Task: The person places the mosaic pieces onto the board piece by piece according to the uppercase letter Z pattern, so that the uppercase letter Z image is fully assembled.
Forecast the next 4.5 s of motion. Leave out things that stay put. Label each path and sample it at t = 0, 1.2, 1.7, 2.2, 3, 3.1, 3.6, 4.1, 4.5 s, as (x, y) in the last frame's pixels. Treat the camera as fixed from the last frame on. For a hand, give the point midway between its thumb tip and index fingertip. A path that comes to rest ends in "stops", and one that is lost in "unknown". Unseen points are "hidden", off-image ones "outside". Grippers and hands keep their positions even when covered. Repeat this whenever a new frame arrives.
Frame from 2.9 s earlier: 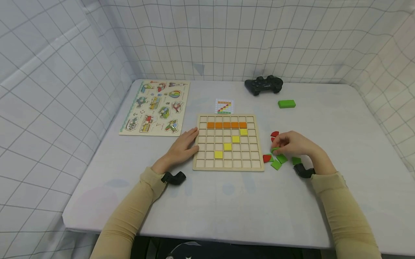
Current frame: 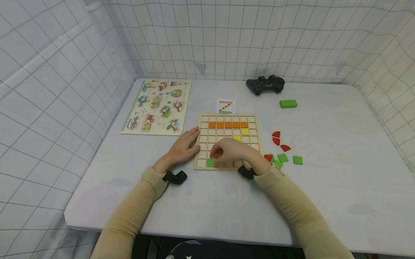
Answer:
green square mosaic tile: (273, 158) (273, 158) hidden hidden (274, 157) (274, 157) (275, 154) (274, 150) (262, 148)
right hand: (207, 161) (259, 150) (260, 153) (261, 155) (261, 156) (261, 157) (263, 155) (265, 151) (255, 148)

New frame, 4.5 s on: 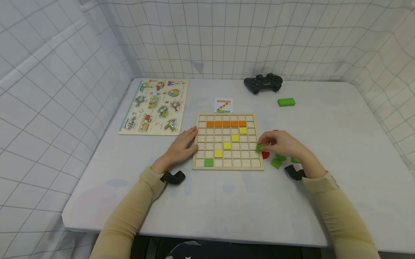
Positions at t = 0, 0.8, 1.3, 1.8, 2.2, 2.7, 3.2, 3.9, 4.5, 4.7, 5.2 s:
green square mosaic tile: (260, 147) (221, 158) (218, 163) stops
right hand: (253, 147) (214, 157) (212, 161) (222, 155) (247, 148) (262, 149) (265, 153) (266, 158) (267, 161) stops

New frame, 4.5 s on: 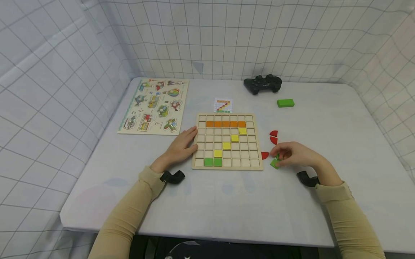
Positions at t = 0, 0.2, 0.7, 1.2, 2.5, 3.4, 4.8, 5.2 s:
green square mosaic tile: (276, 163) (276, 163) (275, 163) (273, 163) (264, 151) (226, 159) stops
right hand: (266, 161) (267, 162) (267, 162) (267, 162) (258, 152) (221, 157) (243, 147) (262, 143)

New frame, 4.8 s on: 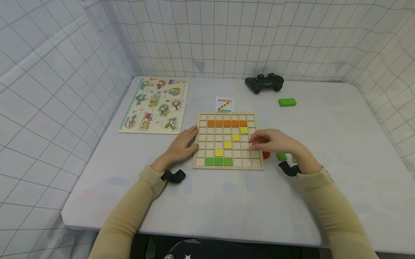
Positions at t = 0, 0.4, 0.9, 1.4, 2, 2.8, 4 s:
right hand: (244, 147) (263, 142) (272, 146) (273, 149) (273, 153) stops

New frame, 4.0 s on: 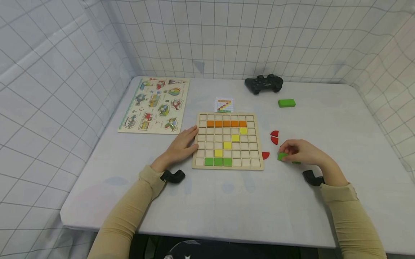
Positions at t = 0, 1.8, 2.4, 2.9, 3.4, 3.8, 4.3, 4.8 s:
green square mosaic tile: (283, 156) (237, 162) stops
right hand: (274, 157) (233, 160) (237, 157) (262, 149) (273, 150) (277, 151) (285, 154) (291, 156)

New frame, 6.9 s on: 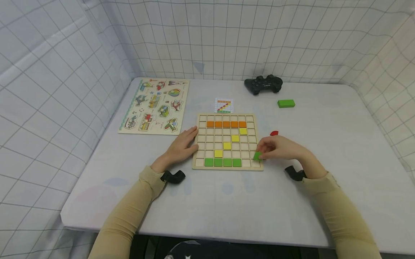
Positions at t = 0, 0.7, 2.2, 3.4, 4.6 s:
green square mosaic tile: (258, 155) (246, 163) stops
right hand: (252, 156) (241, 161) (264, 129) (266, 132) (268, 134)

